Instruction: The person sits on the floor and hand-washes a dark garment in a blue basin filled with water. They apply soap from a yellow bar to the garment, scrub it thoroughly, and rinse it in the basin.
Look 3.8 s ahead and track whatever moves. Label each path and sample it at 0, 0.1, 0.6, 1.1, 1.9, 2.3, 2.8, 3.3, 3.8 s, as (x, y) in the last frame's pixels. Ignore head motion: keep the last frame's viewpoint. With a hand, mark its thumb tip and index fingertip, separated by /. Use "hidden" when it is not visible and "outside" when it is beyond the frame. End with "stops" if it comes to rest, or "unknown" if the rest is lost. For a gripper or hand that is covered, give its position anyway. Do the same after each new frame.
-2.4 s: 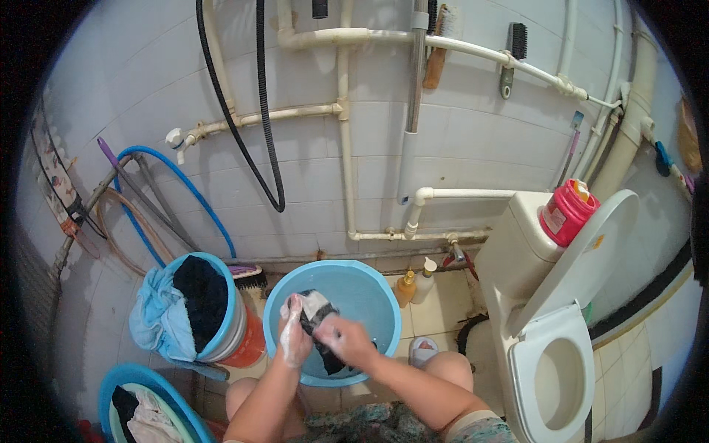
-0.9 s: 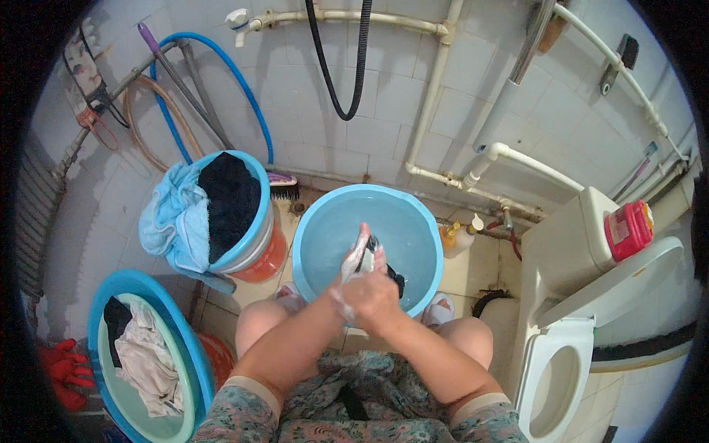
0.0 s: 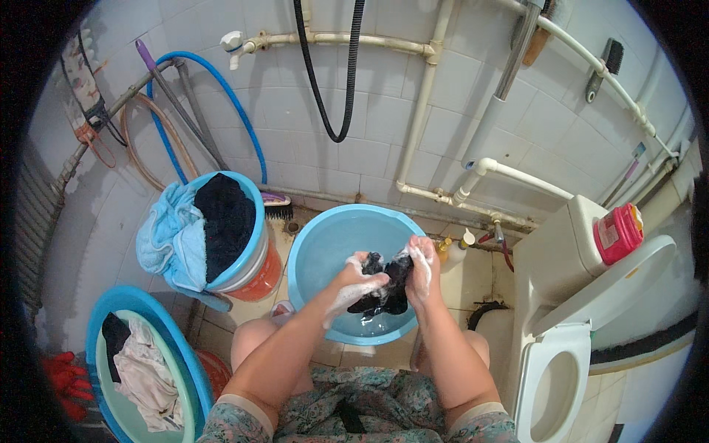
small black garment: (383, 284) (382, 281) (374, 263) (372, 255) (371, 274) (384, 261) (364, 270) (368, 274) (374, 279)
left hand: (385, 273)/(369, 251) (374, 255)/(370, 244) (340, 225)/(366, 227) (339, 237)/(361, 238) (359, 252)/(374, 253) (356, 239)/(372, 242) (354, 256)/(363, 260) (354, 236)/(363, 249) (356, 243)/(390, 256)
right hand: (415, 239)/(414, 247) (413, 242)/(410, 243) (389, 258)/(362, 256) (380, 249)/(383, 239) (373, 251)/(376, 255) (397, 251)/(396, 245) (345, 275)/(354, 272) (387, 246)/(377, 251) (378, 266)/(386, 260)

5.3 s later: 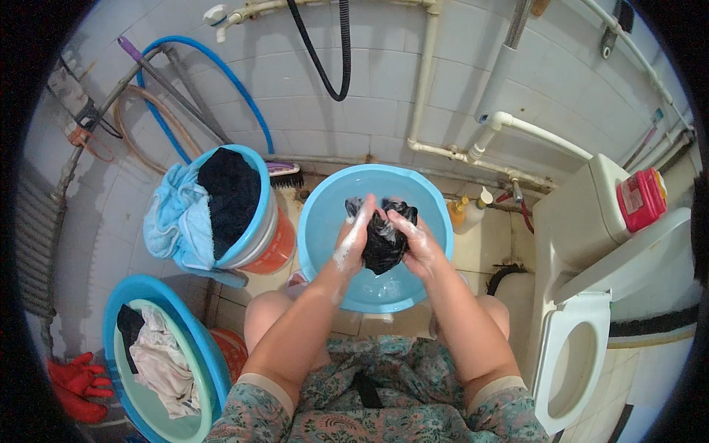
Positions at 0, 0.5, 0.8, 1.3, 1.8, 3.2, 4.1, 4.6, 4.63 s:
small black garment: (382, 236) (385, 233) (370, 249) (371, 230) (376, 227) (369, 240) (391, 234) (380, 236) (377, 245)
left hand: (366, 198)/(381, 213) (371, 206)/(390, 208) (368, 216)/(379, 223) (357, 204)/(368, 210) (365, 203)/(385, 211) (368, 210)/(383, 219) (366, 205)/(389, 208) (376, 217)/(390, 226) (377, 219)/(392, 227)
right hand: (395, 219)/(396, 201) (353, 267)/(353, 265) (374, 231)/(379, 232) (396, 215)/(377, 214) (351, 257)/(360, 256) (368, 270)/(369, 263) (421, 202)/(402, 204) (357, 261)/(368, 262) (368, 246)/(378, 246)

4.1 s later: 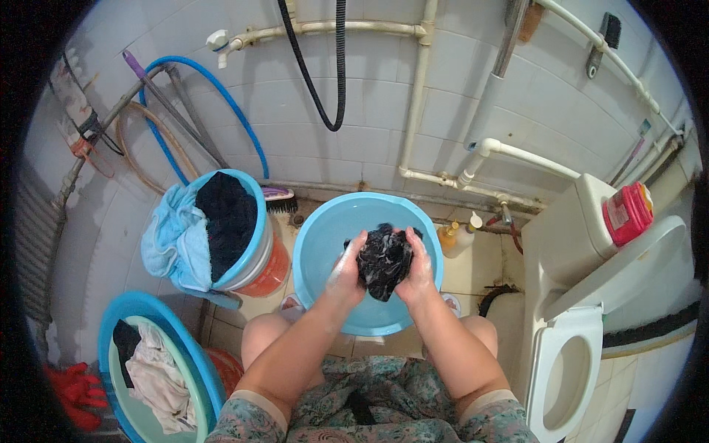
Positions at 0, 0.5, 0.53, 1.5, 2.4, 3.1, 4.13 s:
small black garment: (383, 260) (373, 262) (370, 270) (370, 260) (378, 250) (381, 260) (362, 238)
left hand: (360, 233)/(382, 235) (369, 244)/(383, 252) (371, 245)/(384, 253) (359, 228)/(374, 234) (383, 249)/(377, 242) (384, 246)/(379, 239) (343, 223)/(345, 216)
right hand: (412, 230)/(395, 231) (351, 285)/(362, 286) (362, 271)/(371, 272) (367, 271)/(371, 258) (358, 265)/(383, 236) (401, 243)/(388, 242) (373, 263)/(370, 255)

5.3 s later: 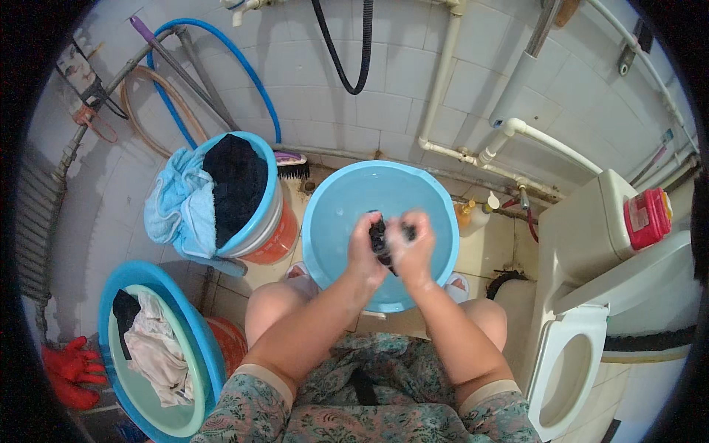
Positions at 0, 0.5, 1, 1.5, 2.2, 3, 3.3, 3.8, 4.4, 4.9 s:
small black garment: (384, 240) (397, 223) (383, 235) (384, 221) (384, 232) (382, 223) (389, 243) (390, 219) (388, 235) (383, 216)
left hand: (365, 211)/(377, 226) (376, 198)/(386, 203) (376, 220)/(385, 228) (354, 192)/(377, 194) (378, 222)/(390, 223) (375, 198)/(394, 210) (379, 214)/(393, 215) (369, 254)/(371, 236) (377, 219)/(388, 229) (376, 184)/(395, 189)
right hand: (388, 227)/(395, 224) (395, 219)/(407, 201) (365, 248)/(376, 226) (411, 212)/(396, 206) (376, 234)/(387, 238) (368, 252)/(370, 250) (393, 216)/(398, 218) (395, 257)/(392, 230) (392, 232)/(389, 222) (375, 215)/(394, 186)

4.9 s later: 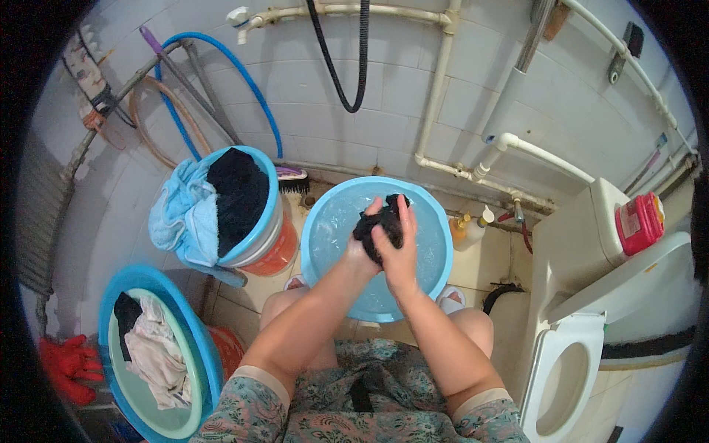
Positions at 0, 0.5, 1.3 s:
small black garment: (380, 229) (402, 233) (367, 249)
left hand: (374, 199)/(393, 204) (383, 235)/(374, 225) (383, 265)/(383, 263)
right hand: (372, 228)/(391, 201) (419, 222)/(423, 214) (351, 273)/(358, 266)

